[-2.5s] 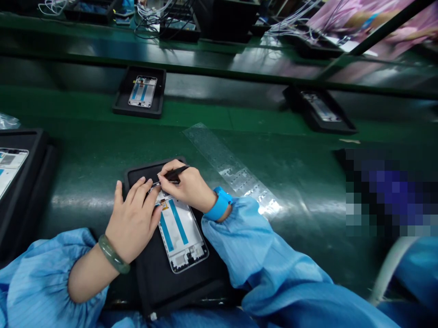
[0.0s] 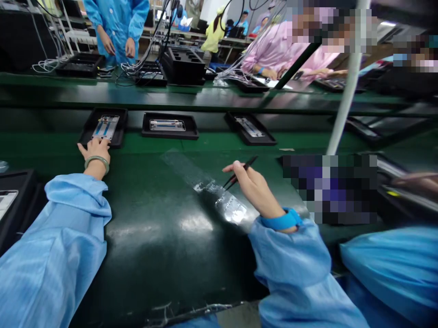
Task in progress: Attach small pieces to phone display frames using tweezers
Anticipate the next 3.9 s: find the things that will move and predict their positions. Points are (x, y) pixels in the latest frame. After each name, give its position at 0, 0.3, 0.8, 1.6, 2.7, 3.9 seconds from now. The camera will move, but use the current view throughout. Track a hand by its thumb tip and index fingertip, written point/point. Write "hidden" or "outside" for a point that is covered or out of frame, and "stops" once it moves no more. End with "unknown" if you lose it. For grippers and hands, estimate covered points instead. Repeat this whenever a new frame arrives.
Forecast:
black tweezers: (240, 172) (253, 187) (257, 195) (247, 211) (236, 201) (194, 199)
black tray with phone display frame: (103, 128) (106, 137) (141, 220) (155, 243) stops
clear plastic backing strip: (207, 189) (207, 189) (207, 189) (203, 187) (201, 180) (201, 180)
left hand: (108, 145)/(109, 143) (110, 157)/(112, 154) (157, 269)/(163, 256) (226, 255)/(231, 237) (217, 224)/(213, 225) (169, 238)/(176, 214)
right hand: (234, 162)/(223, 171) (240, 181)/(238, 184) (239, 193)/(244, 193) (232, 215)/(233, 212) (224, 197)/(222, 197) (177, 199)/(177, 201)

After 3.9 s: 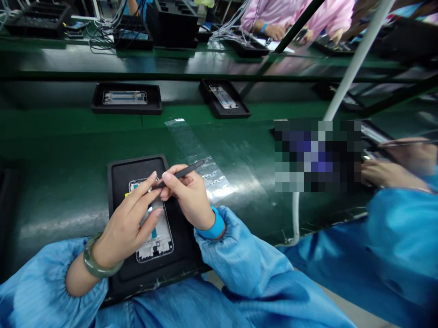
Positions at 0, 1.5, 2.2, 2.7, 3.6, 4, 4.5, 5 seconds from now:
black tweezers: (182, 172) (150, 168) (149, 169) (152, 162) (148, 167) (148, 167) (145, 169) (145, 171)
left hand: (158, 212)/(165, 189) (131, 201)/(132, 194) (130, 202)/(136, 189) (134, 203)/(136, 187) stops
right hand: (163, 173)/(165, 176) (135, 175)/(138, 173) (133, 178)/(137, 177) (134, 169)/(134, 164) (134, 174)/(132, 169) (133, 175)/(132, 171) (132, 176)/(130, 174) (130, 177)/(129, 176)

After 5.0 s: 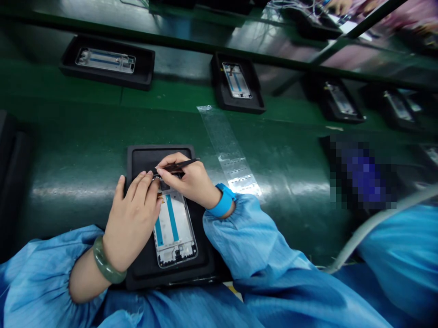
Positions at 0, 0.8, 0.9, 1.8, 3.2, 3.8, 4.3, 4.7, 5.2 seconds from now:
black tweezers: (178, 166) (173, 164) (171, 162) (175, 166) (177, 166) (173, 182) (180, 163) (198, 154) (243, 156)
left hand: (160, 200)/(159, 180) (160, 199)/(158, 180) (159, 200)/(157, 179) (160, 199)/(158, 180) (161, 199)/(159, 179) (162, 197)/(160, 178) (161, 197)/(161, 179) (162, 196)/(162, 180) (194, 222)/(189, 202)
right hand: (160, 170)/(159, 169) (156, 172)/(155, 168) (155, 169)/(156, 166) (160, 169)/(160, 168) (162, 170)/(160, 170) (160, 177)/(156, 178) (163, 168)/(162, 168) (177, 158)/(176, 158) (237, 160)/(239, 149)

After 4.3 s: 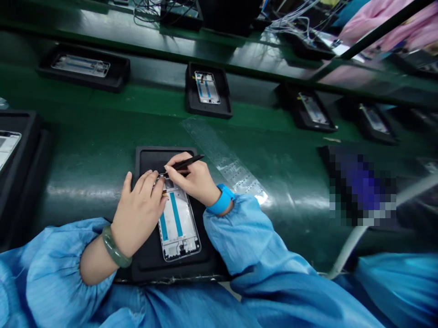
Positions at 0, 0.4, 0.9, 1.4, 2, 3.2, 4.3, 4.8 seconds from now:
black tweezers: (183, 164) (200, 156) (243, 162) (241, 166) (251, 164) (212, 105) hidden hidden
black tray with phone display frame: (176, 213) (176, 213) (176, 213) (166, 203) (133, 106) (124, 79) stops
clear plastic backing strip: (225, 161) (225, 161) (225, 161) (229, 154) (236, 153) outside hidden hidden
left hand: (164, 196)/(165, 179) (165, 195)/(166, 180) (195, 220)/(191, 200) (205, 220)/(202, 211) (153, 128)/(147, 120) outside unknown
right hand: (168, 168)/(167, 168) (181, 159)/(180, 159) (237, 165)/(240, 155) (230, 171)/(241, 162) (238, 169)/(243, 170) (207, 110)/(211, 99) unknown

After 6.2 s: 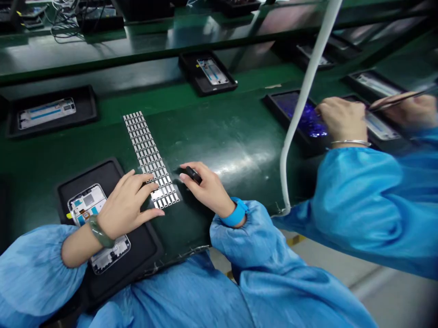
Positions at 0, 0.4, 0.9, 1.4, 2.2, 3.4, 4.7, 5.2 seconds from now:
black tweezers: (190, 173) (178, 179) (188, 202) (193, 201) (198, 196) (193, 196) (196, 206) (197, 183)
sheet of small black-and-white adhesive pieces: (149, 158) (154, 156) (157, 159) (170, 168) (168, 171) (167, 166) (167, 177) (167, 179)
left hand: (162, 212)/(160, 187) (174, 212)/(173, 184) (172, 204)/(178, 193) (172, 201)/(173, 205) (170, 200)/(170, 206) (165, 191)/(169, 189) (165, 194)/(172, 195) (167, 203)/(169, 183)
right hand: (184, 175)/(180, 169) (174, 183)/(167, 172) (183, 204)/(176, 195) (181, 201)/(180, 204) (176, 204)/(180, 201) (176, 197)/(179, 196) (179, 201)/(171, 195) (190, 186)/(175, 173)

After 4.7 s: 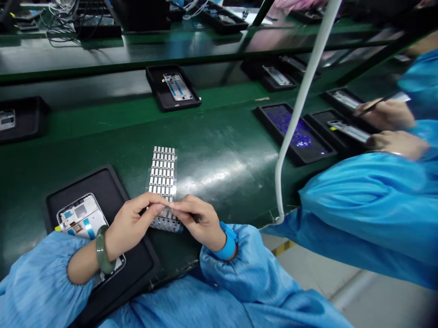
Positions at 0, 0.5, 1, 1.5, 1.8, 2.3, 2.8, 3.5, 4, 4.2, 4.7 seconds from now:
black tweezers: (194, 217) (194, 193) (209, 187) (217, 218) (237, 146) (221, 137) (220, 136) (190, 137) (122, 165) (116, 176) (118, 178)
sheet of small black-and-white adhesive pieces: (164, 186) (164, 188) (195, 181) (196, 187) (204, 204) stops
small adhesive piece: hidden hidden hidden hidden hidden hidden hidden (158, 142) (92, 184) (90, 192) (90, 195)
left hand: (162, 204)/(169, 205) (164, 214)/(166, 192) (125, 174)/(118, 157) (187, 220)/(186, 192) (193, 200)/(191, 186) (194, 193)/(197, 175) (194, 194)/(196, 176) (154, 196)/(153, 188) (105, 210)/(100, 198) (97, 212)/(96, 203) (98, 214)/(100, 205)
right hand: (176, 211)/(167, 206) (186, 196)/(172, 182) (205, 185)/(211, 173) (215, 217)/(218, 204) (225, 136)/(213, 153) (209, 133)/(214, 135) (209, 134)/(212, 134) (178, 132)/(178, 133) (101, 171)/(109, 166) (96, 181)/(106, 178) (98, 184)/(106, 183)

